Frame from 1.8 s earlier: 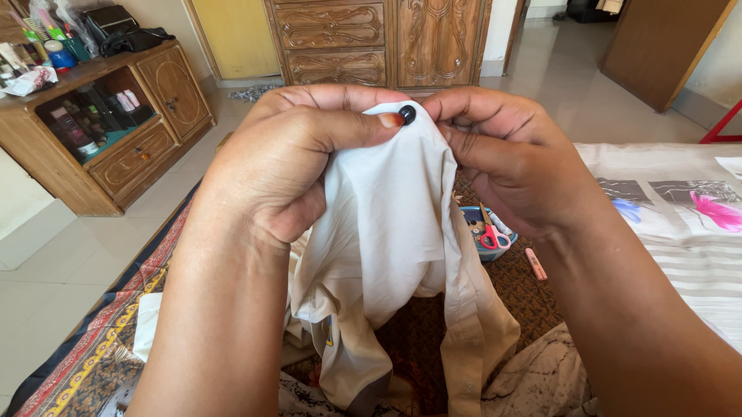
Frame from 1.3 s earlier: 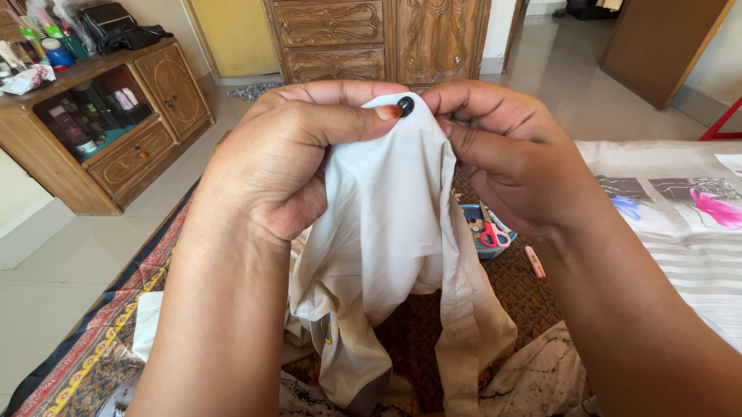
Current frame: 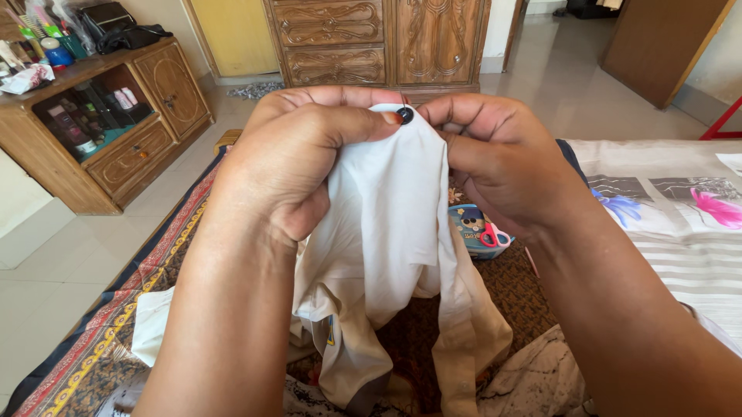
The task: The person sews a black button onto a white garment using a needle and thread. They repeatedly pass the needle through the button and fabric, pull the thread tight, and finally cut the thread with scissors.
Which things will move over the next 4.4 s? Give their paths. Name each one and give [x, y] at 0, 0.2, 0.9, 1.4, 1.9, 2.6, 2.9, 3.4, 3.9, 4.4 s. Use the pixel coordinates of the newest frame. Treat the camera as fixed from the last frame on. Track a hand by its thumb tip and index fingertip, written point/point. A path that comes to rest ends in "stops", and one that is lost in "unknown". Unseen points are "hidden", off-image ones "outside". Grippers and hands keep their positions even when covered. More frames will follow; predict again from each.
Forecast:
white garment: [383, 249] [383, 251] [381, 251] [388, 249] [391, 268] [380, 281] [379, 280] [381, 266] stops
black button: [405, 116] [395, 121] [408, 127] [414, 147] [419, 163] [388, 185] [383, 183] [389, 161] [393, 159] [395, 161]
sewing needle with white thread: [405, 101] [394, 106] [400, 109] [404, 112] [450, 37] outside outside [499, 63] [404, 160] [403, 162]
left hand: [387, 122]/[398, 101] [383, 125]/[392, 107] [410, 120]/[420, 103] [405, 137]/[413, 128] [410, 166]/[416, 157] [381, 191]/[384, 186] [376, 188]/[382, 183] [382, 169]/[389, 157] [389, 166]/[395, 154] [389, 167]/[395, 155]
right hand: [429, 137]/[410, 128] [434, 102]/[424, 94] [406, 86]/[410, 90] [412, 124]/[411, 117] [458, 49]/[454, 46] outside outside [518, 77]/[503, 70] [423, 167]/[409, 168] [421, 168]/[409, 171]

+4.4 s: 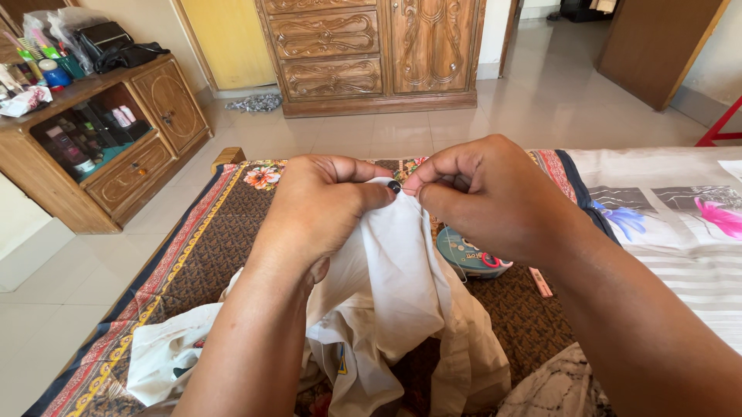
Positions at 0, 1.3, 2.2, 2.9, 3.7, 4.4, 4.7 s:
white garment: [385, 297] [384, 297] [391, 298] [395, 301] [403, 306] [406, 309] [400, 305]
black button: [394, 186] [387, 185] [418, 199] [430, 205] [461, 232] [455, 226] [446, 214]
left hand: [388, 193]/[394, 179] [384, 190]/[382, 178] [405, 203]/[420, 187] [421, 206]/[432, 195] [446, 231]/[461, 223] [445, 216]/[457, 209] [438, 206]/[450, 196]
right hand: [421, 193]/[409, 196] [418, 194]/[422, 197] [428, 180]/[406, 189] [420, 183]/[398, 195] [452, 166]/[442, 171] [452, 200]/[434, 198] [465, 187]/[462, 184]

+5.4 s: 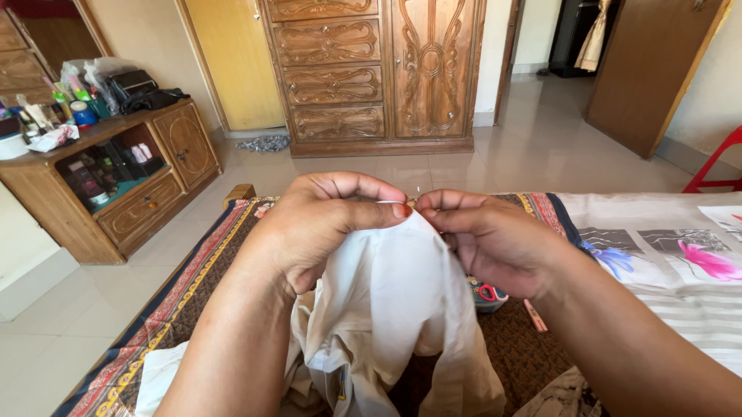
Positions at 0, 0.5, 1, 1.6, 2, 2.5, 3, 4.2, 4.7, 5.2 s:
white garment: [388, 313] [390, 321] [388, 318] [386, 316] [388, 312] [394, 310] [396, 307] [404, 304] [404, 309] [401, 322]
black button: [420, 228] [408, 219] [401, 215] [402, 209] [402, 201] [406, 196] [402, 189] [419, 181] [424, 193] hidden
sewing needle with white thread: hidden hidden hidden hidden hidden hidden hidden hidden [425, 176] [416, 197]
left hand: [392, 212]/[394, 205] [392, 211]/[396, 201] [387, 209]/[390, 194] [388, 206]/[389, 187] [386, 201]/[369, 180] [388, 200]/[375, 186] [390, 190]/[386, 185] [401, 177]/[368, 169] [412, 183]/[377, 176] [406, 202]/[380, 193]
right hand: [429, 209]/[419, 212] [439, 241]/[418, 233] [441, 251]/[411, 230] [430, 230]/[411, 219] [430, 228]/[409, 213] [433, 227]/[409, 208] [435, 221]/[410, 202] [437, 206]/[409, 201] [435, 215]/[421, 207] [424, 211]/[426, 210]

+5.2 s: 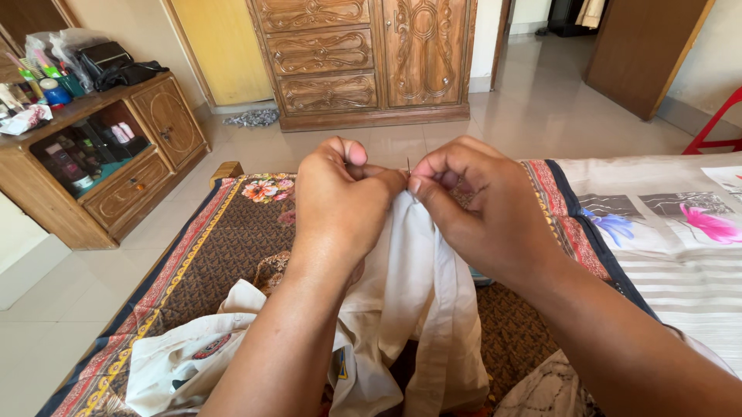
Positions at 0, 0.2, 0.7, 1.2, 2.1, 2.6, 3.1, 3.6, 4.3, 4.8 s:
white garment: [397, 303] [398, 306] [399, 311] [402, 321] [391, 318] [390, 312] [388, 297] [387, 298] [390, 307] [395, 311]
black button: hidden hidden hidden hidden [390, 212] [387, 203] [402, 180] [403, 182] [404, 199] hidden
sewing needle with white thread: [408, 169] [412, 175] [437, 150] [464, 123] [687, 1] [726, 10] [428, 148] [410, 182] [412, 197] hidden
left hand: [397, 176]/[368, 166] [398, 182]/[366, 169] [419, 182]/[388, 174] [406, 199]/[394, 188] [379, 201]/[362, 195] [377, 196]/[354, 185] [387, 170]/[351, 158] [387, 172]/[358, 161] [395, 184]/[377, 170] [404, 188]/[388, 176]
right hand: [417, 185]/[419, 183] [421, 191]/[423, 192] [436, 168]/[439, 168] [460, 138]/[457, 148] [656, 1]/[633, 3] [666, 25]/[644, 25] [454, 170]/[438, 170] [436, 191]/[418, 185] [431, 208]/[418, 210] [436, 195]/[426, 195]

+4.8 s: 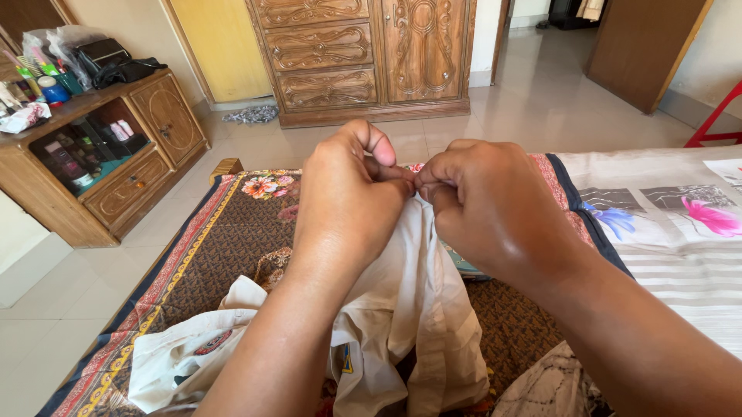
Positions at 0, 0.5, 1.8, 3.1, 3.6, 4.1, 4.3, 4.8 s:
white garment: [394, 303] [392, 298] [389, 296] [388, 296] [390, 289] [393, 285] [398, 289] [416, 310]
black button: hidden hidden hidden [420, 193] [421, 183] [430, 180] [432, 184] [472, 208]
left hand: [402, 181]/[386, 168] [396, 167]/[374, 157] [382, 164]/[352, 150] [409, 183]/[397, 166] [412, 172]/[397, 153] [420, 169]/[401, 152] [423, 176]/[407, 156] [456, 194]/[459, 179]
right hand: [434, 187]/[425, 187] [418, 159]/[427, 153] [401, 172]/[405, 172] [434, 181]/[416, 186] [434, 168]/[413, 176] [433, 165]/[416, 174] [423, 164]/[413, 169] [437, 168]/[424, 175]

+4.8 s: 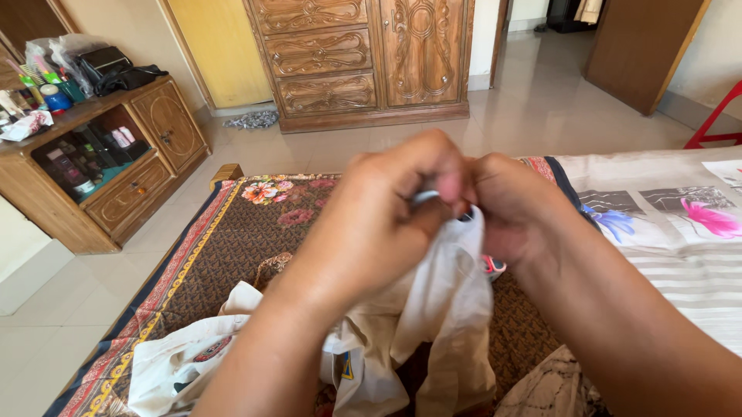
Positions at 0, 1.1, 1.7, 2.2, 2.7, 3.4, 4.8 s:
white garment: [412, 315] [400, 311] [402, 309] [402, 312] [399, 308] [389, 296] [390, 292]
black button: [466, 214] [444, 215] [446, 217] [447, 220] [440, 207] [404, 183] [402, 168]
left hand: [451, 200]/[453, 186] [430, 200]/[416, 165] [434, 200]/[417, 161] [437, 202]/[415, 163] [423, 193]/[400, 153] [387, 170]/[355, 144] [390, 167]/[363, 140]
right hand: [435, 173]/[422, 180] [476, 169]/[467, 167] [476, 195]/[475, 193] [462, 211]/[452, 210] [472, 194]/[467, 189] [441, 200]/[419, 187] [438, 192]/[417, 181]

